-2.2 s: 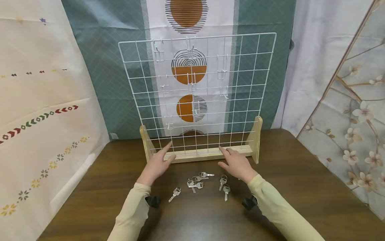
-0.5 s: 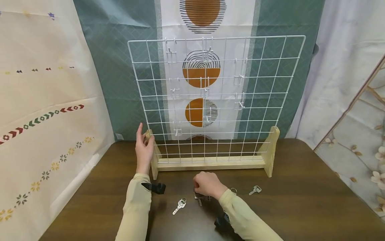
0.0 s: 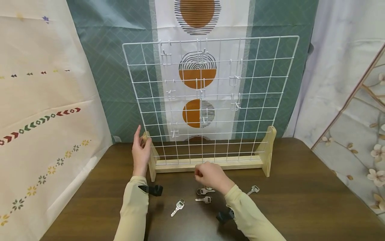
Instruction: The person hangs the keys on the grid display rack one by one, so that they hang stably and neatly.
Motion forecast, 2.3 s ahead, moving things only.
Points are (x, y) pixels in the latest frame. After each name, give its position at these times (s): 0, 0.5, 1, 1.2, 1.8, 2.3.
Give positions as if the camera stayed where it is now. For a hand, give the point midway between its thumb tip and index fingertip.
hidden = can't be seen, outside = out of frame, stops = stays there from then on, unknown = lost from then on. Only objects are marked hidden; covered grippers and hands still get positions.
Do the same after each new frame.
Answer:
silver key with ring: (196, 188) (195, 177) (197, 172) (198, 171) (191, 128) (174, 78)
right hand: (195, 177) (195, 171) (196, 168) (196, 164) (189, 118) (173, 63)

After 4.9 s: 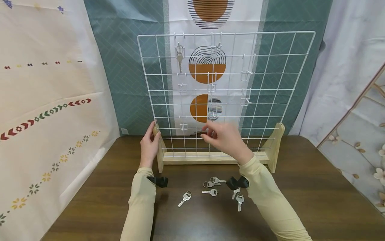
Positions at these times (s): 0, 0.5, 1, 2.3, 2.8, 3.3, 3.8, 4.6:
silver key with ring: (211, 184) (211, 184) (211, 184) (218, 179) (218, 176) (219, 172) (222, 162) (232, 124)
left hand: (156, 126) (155, 126) (155, 126) (155, 127) (163, 125) (168, 124) stops
right hand: (201, 134) (203, 153) (202, 181) (212, 176) (217, 172) (218, 168) (220, 159) (229, 116)

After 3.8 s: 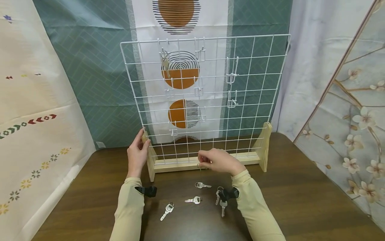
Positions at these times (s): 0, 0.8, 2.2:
silver key with ring: (200, 169) (206, 130) (203, 60)
right hand: (199, 165) (204, 121) (202, 41)

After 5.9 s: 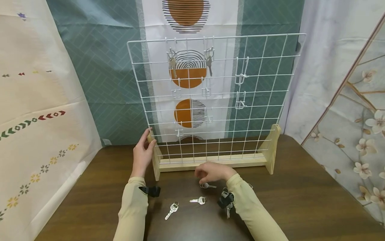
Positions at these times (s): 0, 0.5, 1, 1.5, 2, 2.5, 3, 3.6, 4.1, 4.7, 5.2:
silver key with ring: (208, 185) (210, 186) (210, 187) (208, 188) (211, 190) (210, 179) (217, 160) (223, 149) (233, 132) (248, 88) (248, 87)
right hand: (197, 181) (198, 187) (199, 190) (203, 190) (204, 185) (209, 171) (215, 155) (221, 140) (232, 119) (251, 73) (249, 72)

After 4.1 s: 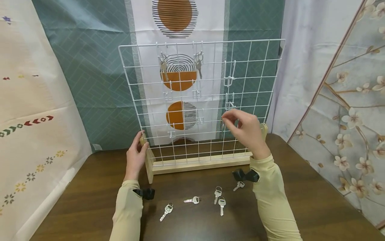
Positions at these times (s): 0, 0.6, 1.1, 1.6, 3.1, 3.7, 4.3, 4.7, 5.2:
silver key with ring: (224, 131) (236, 89) (236, 89) (234, 90) (228, 85) stops
right hand: (222, 119) (238, 75) (236, 74) (236, 75) (217, 140) (210, 164) (212, 182) (213, 188) (215, 190)

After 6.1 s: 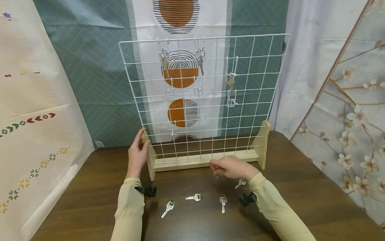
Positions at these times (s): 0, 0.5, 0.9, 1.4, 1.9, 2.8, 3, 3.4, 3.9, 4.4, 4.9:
silver key with ring: (217, 179) (205, 154) (184, 123) (173, 104) (169, 100) stops
right hand: (213, 173) (201, 147) (182, 115) (167, 92) (164, 89) (171, 97) (179, 113) (185, 145) (191, 174) (199, 193) (197, 199)

